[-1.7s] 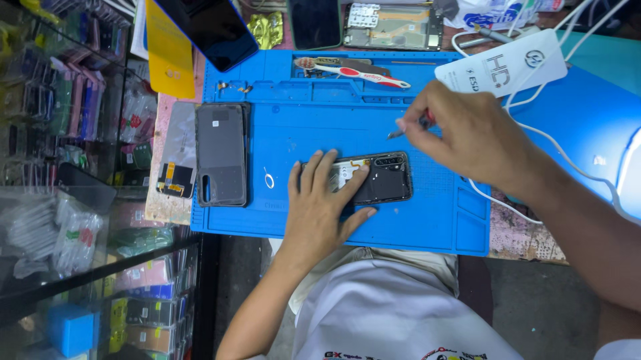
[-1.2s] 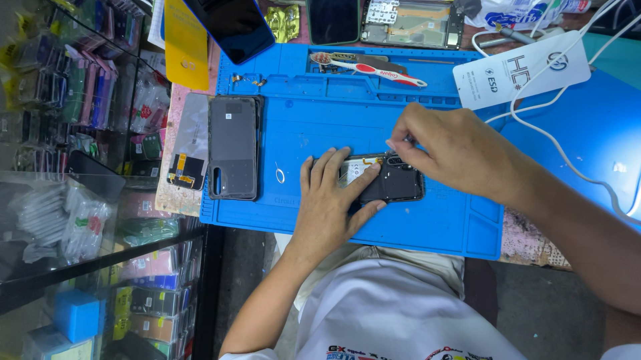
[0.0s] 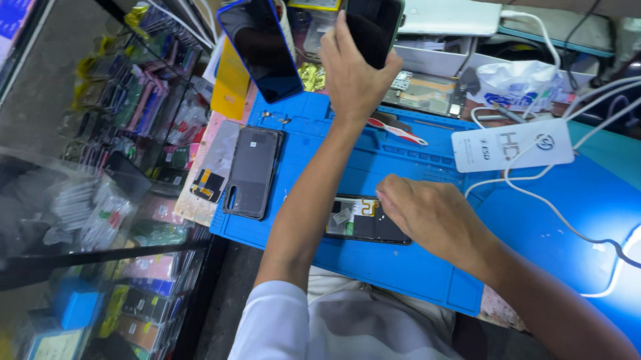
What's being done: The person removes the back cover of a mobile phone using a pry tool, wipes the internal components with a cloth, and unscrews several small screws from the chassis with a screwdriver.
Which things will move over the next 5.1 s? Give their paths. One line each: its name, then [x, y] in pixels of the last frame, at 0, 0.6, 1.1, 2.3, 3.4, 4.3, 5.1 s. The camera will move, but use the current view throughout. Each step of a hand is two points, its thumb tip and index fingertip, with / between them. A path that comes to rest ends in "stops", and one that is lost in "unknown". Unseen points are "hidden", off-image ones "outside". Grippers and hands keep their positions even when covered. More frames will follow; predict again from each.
small silver screwdriver with red cap: hidden hidden hidden [423, 159] [397, 182] [417, 184] [407, 187]
opened phone with exposed battery: [359, 219] [359, 219] [359, 219] [359, 219] [360, 217] [371, 215] [371, 208]
green-cased smartphone: [373, 25] [435, 24] [399, 75] stops
left hand: [393, 52]/[339, 13] [452, 49]/[406, 12] [385, 107]/[385, 77] [385, 119]/[411, 74] [373, 202]/[372, 192] [381, 242]/[384, 207] [384, 237]/[386, 204]
right hand: [380, 200]/[391, 195] [381, 200]/[396, 196] [383, 196]/[383, 179] [388, 198]/[385, 179] [397, 196]/[406, 182] [410, 189]/[420, 175] [405, 195]/[402, 175]

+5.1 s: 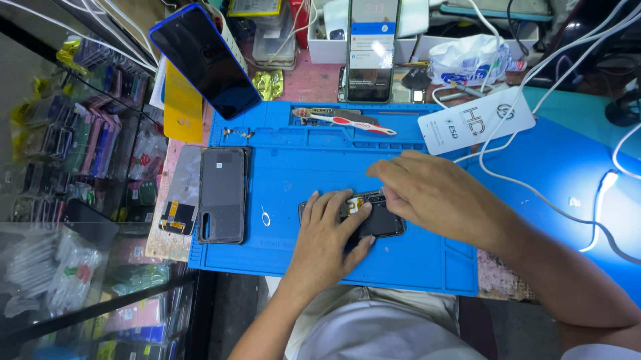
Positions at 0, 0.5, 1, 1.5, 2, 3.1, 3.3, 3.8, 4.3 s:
small silver screwdriver with red cap: [385, 190] [389, 183] [388, 183] [387, 183] hidden [393, 194] [398, 186] [413, 188] [423, 188]
opened phone with exposed battery: [353, 216] [352, 220] [352, 220] [352, 219] [347, 227] [350, 223] [351, 219] [359, 224] [359, 227]
left hand: [371, 242]/[367, 208] [376, 247]/[368, 210] [376, 247]/[368, 210] [376, 247]/[368, 210] [387, 201]/[382, 186] [364, 252]/[357, 192] [367, 236]/[359, 189] [380, 200]/[379, 194] [387, 195]/[385, 196]
right hand: [383, 198]/[378, 178] [385, 186]/[382, 163] [373, 185]/[386, 174] [385, 187]/[395, 172] [376, 197]/[388, 186] [389, 200]/[384, 177] [390, 195]/[390, 174] [410, 196]/[422, 181] [421, 192]/[431, 169]

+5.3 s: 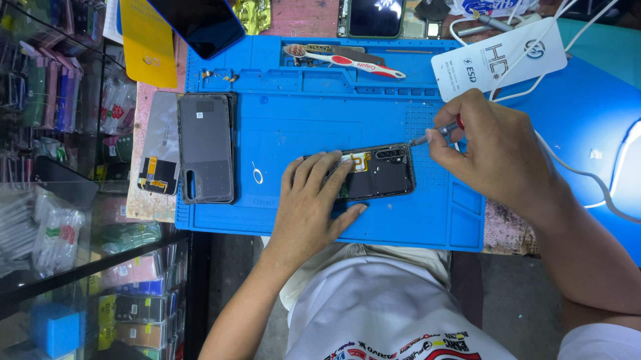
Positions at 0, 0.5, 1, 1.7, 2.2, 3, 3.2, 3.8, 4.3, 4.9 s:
small silver screwdriver with red cap: [437, 133] [437, 134] [434, 133] [431, 132] [434, 141] [409, 161] [437, 142] [425, 151] [414, 155] [404, 155]
left hand: [364, 210]/[347, 164] [363, 211]/[347, 164] [407, 164]/[409, 133] [406, 167]/[376, 134] [361, 203]/[333, 159] [380, 181]/[373, 168] [360, 139]/[345, 141] [343, 120]/[347, 85] [343, 191]/[329, 159] [343, 189]/[329, 159]
right hand: [427, 139]/[447, 121] [427, 138]/[448, 125] [413, 149]/[412, 119] [427, 135]/[441, 108] [424, 152]/[441, 138] [406, 171]/[426, 152] [427, 152]/[453, 132] [416, 158]/[436, 142] [406, 164]/[424, 154] [404, 164]/[402, 126]

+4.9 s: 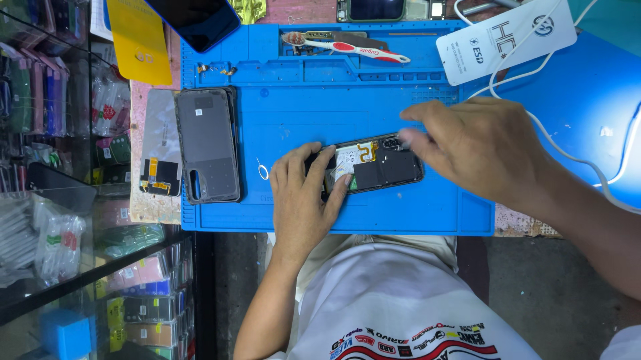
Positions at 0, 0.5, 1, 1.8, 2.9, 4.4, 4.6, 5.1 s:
small silver screwdriver with red cap: [409, 141] [416, 139] [414, 148] [389, 155] [389, 156] [404, 152] [406, 154] [395, 153]
left hand: [346, 180]/[330, 149] [347, 179]/[331, 148] [364, 171]/[362, 160] [359, 172]/[355, 165] [379, 183]/[367, 152] [372, 175]/[371, 157] stops
right hand: [409, 150]/[405, 110] [420, 154]/[418, 122] [410, 161]/[430, 141] [389, 162]/[409, 150] [390, 162]/[383, 129] [399, 163]/[417, 146] [398, 164]/[416, 149] [396, 162]/[399, 142]

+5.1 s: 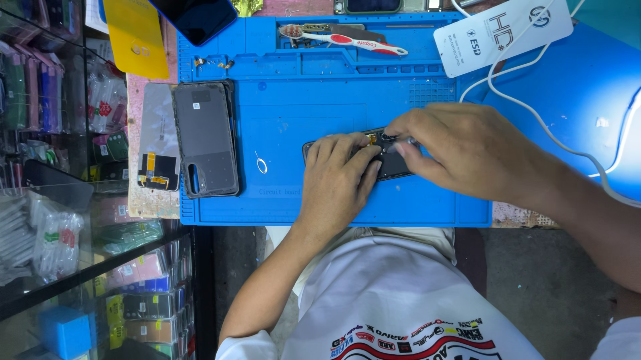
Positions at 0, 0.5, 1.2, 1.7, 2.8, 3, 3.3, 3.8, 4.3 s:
small silver screwdriver with red cap: [399, 144] [422, 141] [409, 143] [445, 126] [423, 120] [430, 134] [437, 130] [429, 125] [432, 118]
left hand: [377, 167]/[376, 149] [377, 166]/[375, 148] [378, 167]/[376, 145] [325, 82]/[334, 65] [420, 158]/[408, 114] [356, 164]/[346, 134] [301, 182]/[293, 165] [59, 19]/outside outside
right hand: [400, 153]/[403, 133] [419, 151]/[433, 136] [405, 151]/[420, 139] [435, 136]/[454, 123] [422, 139]/[424, 114] [429, 140]/[429, 108] [438, 135]/[434, 104] [422, 129]/[422, 95] [430, 107]/[433, 90]

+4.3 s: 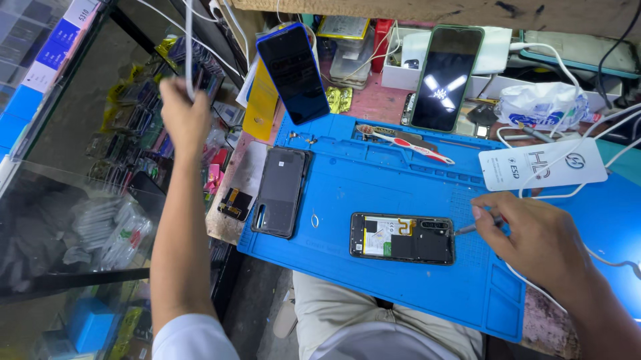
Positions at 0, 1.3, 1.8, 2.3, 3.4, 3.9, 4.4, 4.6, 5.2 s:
small silver screwdriver with red cap: [479, 225] [491, 230] [492, 215] [475, 180] hidden [470, 204] stops
blue-edged smartphone: [293, 74] [293, 74] [293, 74] [293, 74] [296, 79] [347, 86] [375, 91] [377, 91] [337, 102]
white charging cable: [189, 65] [243, 176] [259, 183] [252, 175] [227, 149] [221, 152] [233, 151] [236, 154] hidden
left hand: [195, 95]/[185, 89] [271, 209]/[266, 182] [415, 227]/[419, 207] [406, 189]/[411, 170] [272, 135]/[280, 129] [314, 135]/[325, 128] [332, 139]/[341, 133] [332, 139]/[333, 125] [307, 119]/[302, 103]
right hand: [478, 217]/[482, 205] [478, 234]/[482, 217] [486, 217]/[506, 209] [470, 175]/[486, 171] [310, 94]/[326, 90] [359, 94]/[354, 96] [384, 99]/[378, 98] [383, 104]/[379, 99] [354, 134]/[353, 129]

